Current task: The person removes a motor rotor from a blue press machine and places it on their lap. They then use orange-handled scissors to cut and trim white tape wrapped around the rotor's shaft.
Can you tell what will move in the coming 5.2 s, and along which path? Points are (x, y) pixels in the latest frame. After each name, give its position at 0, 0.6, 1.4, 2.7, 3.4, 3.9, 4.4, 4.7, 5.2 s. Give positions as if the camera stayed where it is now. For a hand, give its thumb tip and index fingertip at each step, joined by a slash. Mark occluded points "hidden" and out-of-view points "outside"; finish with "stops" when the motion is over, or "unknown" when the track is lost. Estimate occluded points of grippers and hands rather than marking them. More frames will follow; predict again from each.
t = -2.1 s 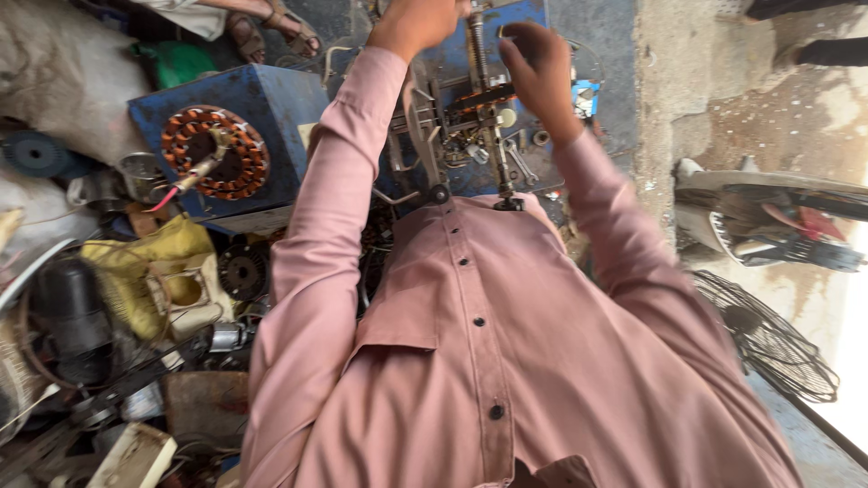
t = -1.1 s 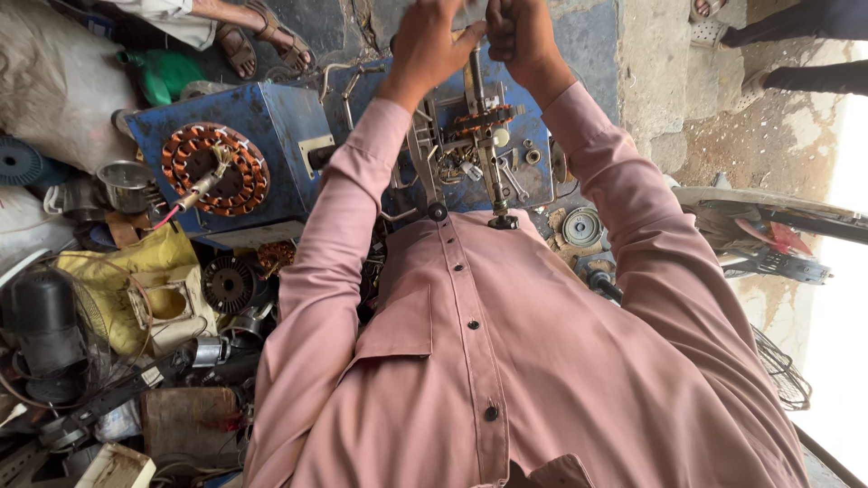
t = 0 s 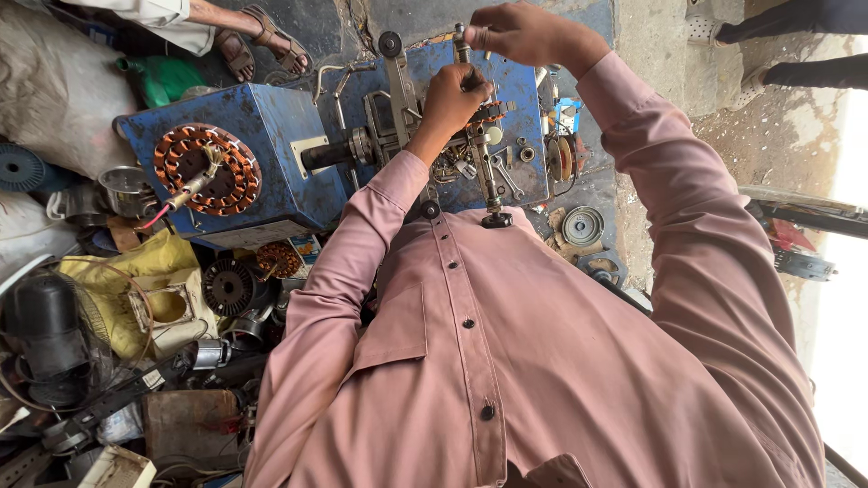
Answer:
motor rotor with steel rim, copper coils and shaft: (487, 114) (471, 103) (471, 105) (466, 88) (459, 93) (459, 100) (459, 110) (450, 113) (442, 108)
threaded steel clamping screw: (462, 52) (449, 40) (446, 42) (438, 20) (434, 24) (431, 35) (434, 48) stops
left hand: (489, 87)/(481, 92) (480, 77)/(477, 79) (477, 78)/(475, 81) (473, 61)/(468, 62) (470, 65)/(465, 66) (468, 78)/(466, 78) (468, 89)/(467, 88) (462, 84)/(461, 83) (465, 87)/(456, 72)
right hand: (465, 38)/(472, 41) (498, 13)/(470, 7) (484, 32)/(463, 8) (477, 28)/outside (478, 32)/(446, 5) (481, 52)/(448, 24) (474, 70)/(469, 62) (477, 80)/(477, 77) (462, 128)/(468, 127)

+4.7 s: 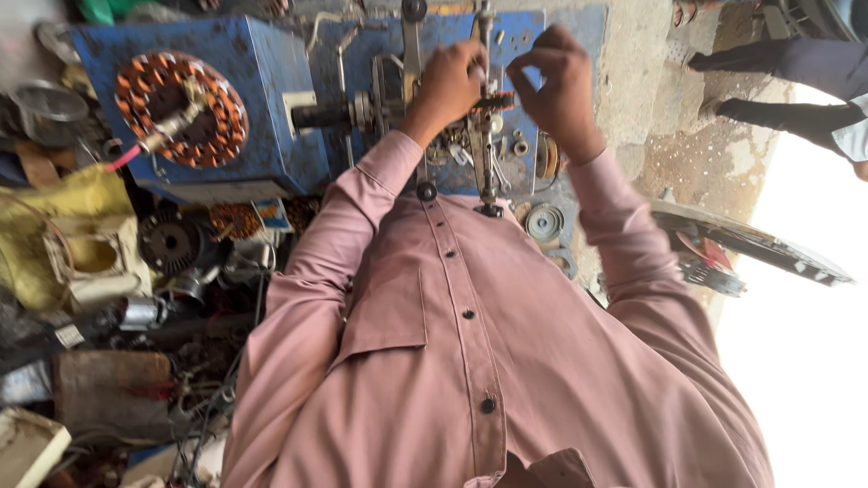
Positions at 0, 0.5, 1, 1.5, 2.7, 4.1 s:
motor rotor with steel rim, copper coils and shaft: (494, 102) (493, 95) (496, 99) (498, 118) (454, 233) (448, 284)
left hand: (488, 70)/(487, 68) (492, 74)/(488, 55) (500, 77)/(490, 66) (473, 138)/(469, 111) (396, 227)/(459, 191) (412, 261)/(451, 256)
right hand: (512, 72)/(514, 70) (479, 116)/(486, 117) (495, 116)/(498, 124) (504, 148)/(490, 163) (495, 249)/(500, 244) (448, 268)/(447, 254)

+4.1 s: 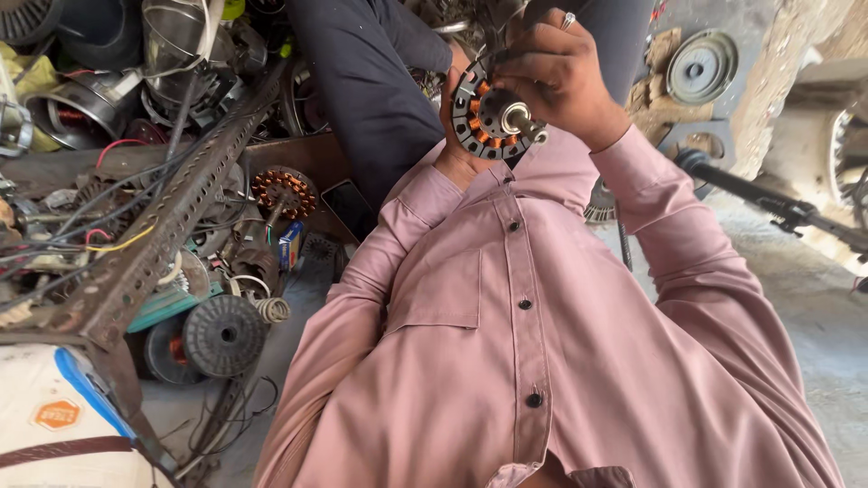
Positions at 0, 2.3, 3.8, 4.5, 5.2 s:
motor rotor with steel rim, copper coils and shaft: (492, 111) (497, 91) (490, 91) (488, 82) (555, 50)
large gray ribbed plastic spool: hidden (39, 58) outside outside outside
left hand: (445, 72)/(500, 70) (12, 47)/outside (10, 32)/outside unknown
right hand: (498, 90)/(501, 70) (532, 63)/(529, 64) (516, 66)/(522, 65) (514, 60)/(519, 58) (588, 34)/(596, 26)

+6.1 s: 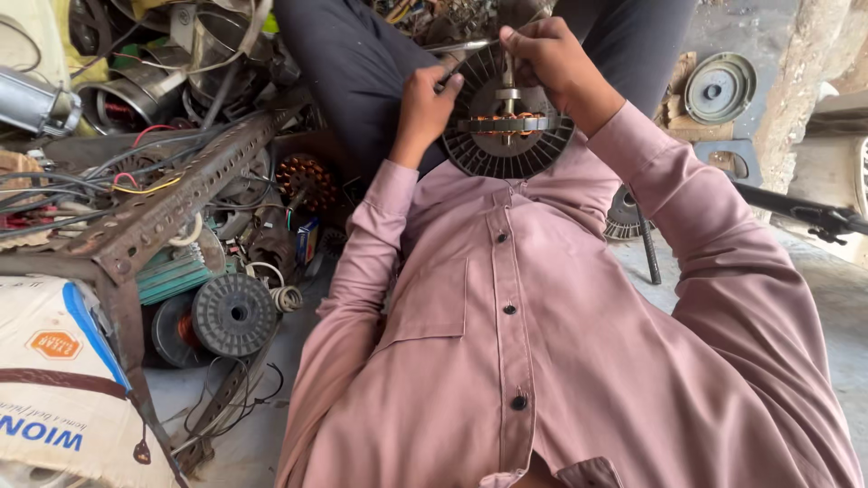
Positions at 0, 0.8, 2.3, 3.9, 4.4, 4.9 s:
motor rotor with steel rim, copper coils and shaft: (509, 123) (496, 113) (492, 87) (513, 85) stops
large gray ribbed plastic spool: (506, 119) (497, 91) stops
left hand: (459, 78)/(458, 60) (468, 91)/(481, 59) (486, 99)/(481, 73) unknown
right hand: (505, 32)/(514, 55) (529, 68)/(521, 71) (497, 88)/(506, 72) unknown

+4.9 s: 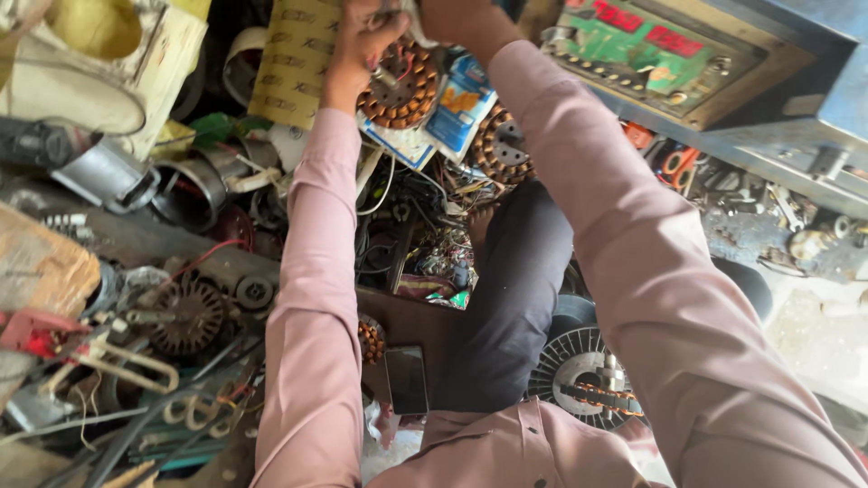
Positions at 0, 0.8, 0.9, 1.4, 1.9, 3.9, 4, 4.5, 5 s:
motor rotor with steel rim, copper coils and shaft: (604, 397) (604, 397) (604, 397) (604, 397) (604, 397) (636, 399) (635, 407) (648, 398) (634, 379)
copper-wound stator with red lead wires: (396, 83) (405, 88) (406, 90) (405, 84) (399, 95) hidden hidden (631, 164) (631, 164)
small whitish plastic bag: (412, 19) (410, 20) (407, 19) (399, 3) hidden hidden hidden hidden hidden
left hand: (408, 20)/(406, 16) (394, 34)/(386, 18) (392, 36)/(385, 23) (399, 37)/(393, 16) (395, 48)/(386, 33) (652, 380)/(638, 346) (656, 382)/(643, 347) (670, 365)/(653, 344) (645, 315)/(634, 316)
right hand: (415, 22)/(420, 10) (427, 30)/(423, 15) (429, 31)/(427, 15) (419, 8)/outside unknown

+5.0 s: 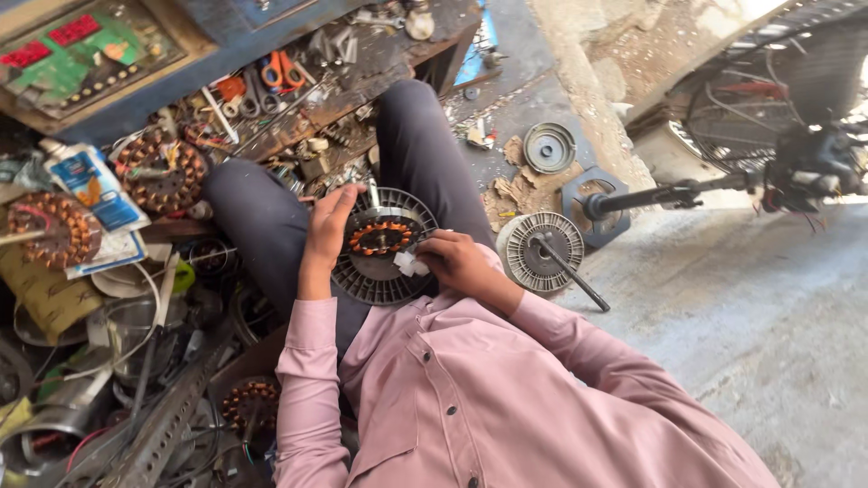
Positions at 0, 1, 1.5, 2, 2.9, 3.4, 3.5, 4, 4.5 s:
motor rotor with steel rim, copper coils and shaft: (381, 233) (373, 217) stops
orange-handled scissors: (282, 70) (282, 70) (275, 74) (269, 78) (550, 161) (545, 43) (487, 123) (591, 181) (526, 198)
single small white insulation strip: hidden (373, 238) (341, 278) (367, 287) (395, 244) (337, 250) (326, 242) (342, 241) (326, 247)
left hand: (351, 185)/(365, 187) (374, 242)/(369, 245) (343, 280)/(340, 280) (363, 282)/(358, 280) (403, 254)/(397, 250) (345, 251)/(337, 248) (331, 247)/(323, 244) (343, 247)/(337, 243) (325, 258)/(323, 253)
right hand: (422, 259)/(419, 252) (391, 216)/(390, 220) unknown

